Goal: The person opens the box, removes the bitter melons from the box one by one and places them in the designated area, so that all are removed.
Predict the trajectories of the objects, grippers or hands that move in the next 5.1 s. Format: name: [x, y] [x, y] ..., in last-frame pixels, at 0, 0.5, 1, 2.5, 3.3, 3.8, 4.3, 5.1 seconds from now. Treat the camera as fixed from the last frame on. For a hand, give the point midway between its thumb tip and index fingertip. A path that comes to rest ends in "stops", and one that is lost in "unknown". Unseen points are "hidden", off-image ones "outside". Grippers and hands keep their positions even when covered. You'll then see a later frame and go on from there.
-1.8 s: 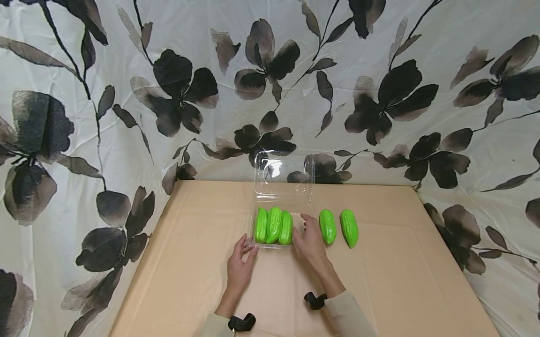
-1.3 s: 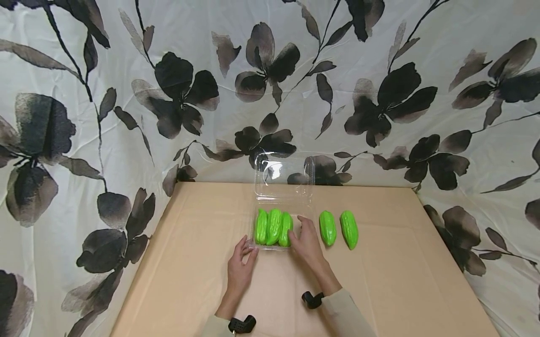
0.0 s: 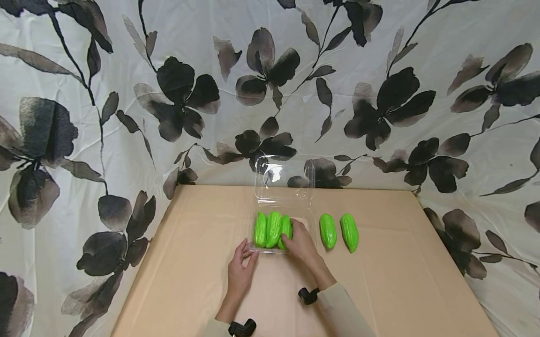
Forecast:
green bitter melon: [286, 232] [287, 232] [288, 231] [293, 230] [295, 229] stops
right hand: [286, 228] [288, 228] [288, 229] [293, 228] [296, 229] stops

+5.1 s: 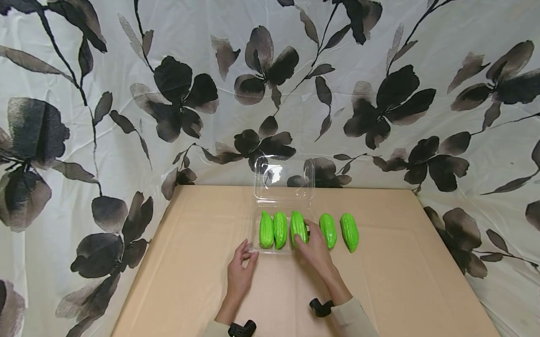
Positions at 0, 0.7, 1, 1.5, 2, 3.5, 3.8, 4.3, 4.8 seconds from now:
green bitter melon: [299, 229] [305, 228] [310, 227] [324, 227] [338, 227] [368, 231] stops
right hand: [300, 228] [306, 229] [312, 228] [326, 227] [340, 227] [372, 233] [373, 234] stops

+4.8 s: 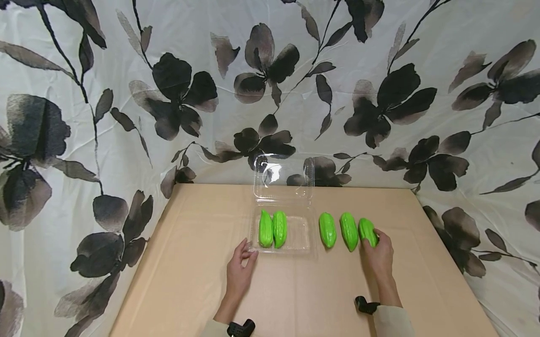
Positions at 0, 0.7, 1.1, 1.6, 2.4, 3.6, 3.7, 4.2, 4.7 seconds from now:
right hand: [372, 237] [372, 237] [372, 236] [374, 234] [373, 231] [367, 228] [366, 227] [357, 223] [345, 220]

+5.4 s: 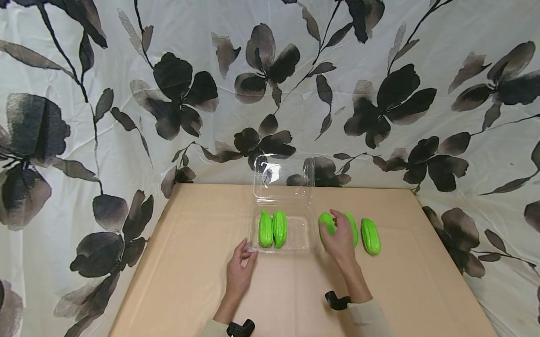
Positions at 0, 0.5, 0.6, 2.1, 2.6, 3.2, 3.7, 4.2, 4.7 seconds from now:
right hand: [325, 218] [309, 219] [306, 219] [285, 226] [282, 225] [280, 226] stops

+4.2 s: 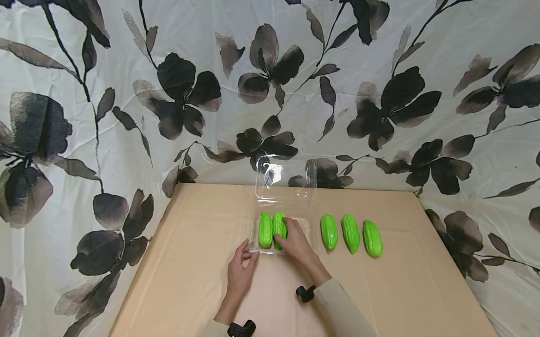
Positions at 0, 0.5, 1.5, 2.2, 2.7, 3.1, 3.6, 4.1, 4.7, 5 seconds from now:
green bitter melon: [280, 229] [280, 229] [282, 228] [284, 228] [285, 228] [286, 227] [288, 227] [291, 225] [296, 222] [298, 221]
right hand: [278, 227] [278, 228] [282, 227] [284, 228] [285, 228] [287, 228] [289, 227] [292, 225] [296, 223] [299, 224]

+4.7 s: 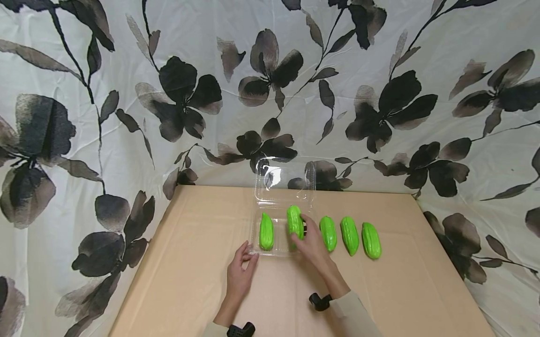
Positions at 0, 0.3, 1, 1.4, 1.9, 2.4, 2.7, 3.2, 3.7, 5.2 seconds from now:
green bitter melon: [295, 224] [297, 223] [305, 223] [312, 222] [320, 222] [329, 223] [332, 224] [337, 226] [346, 227] [381, 231]
right hand: [296, 225] [298, 225] [307, 225] [313, 226] [323, 226] [330, 227] [335, 227] [340, 230] [349, 230] [386, 235]

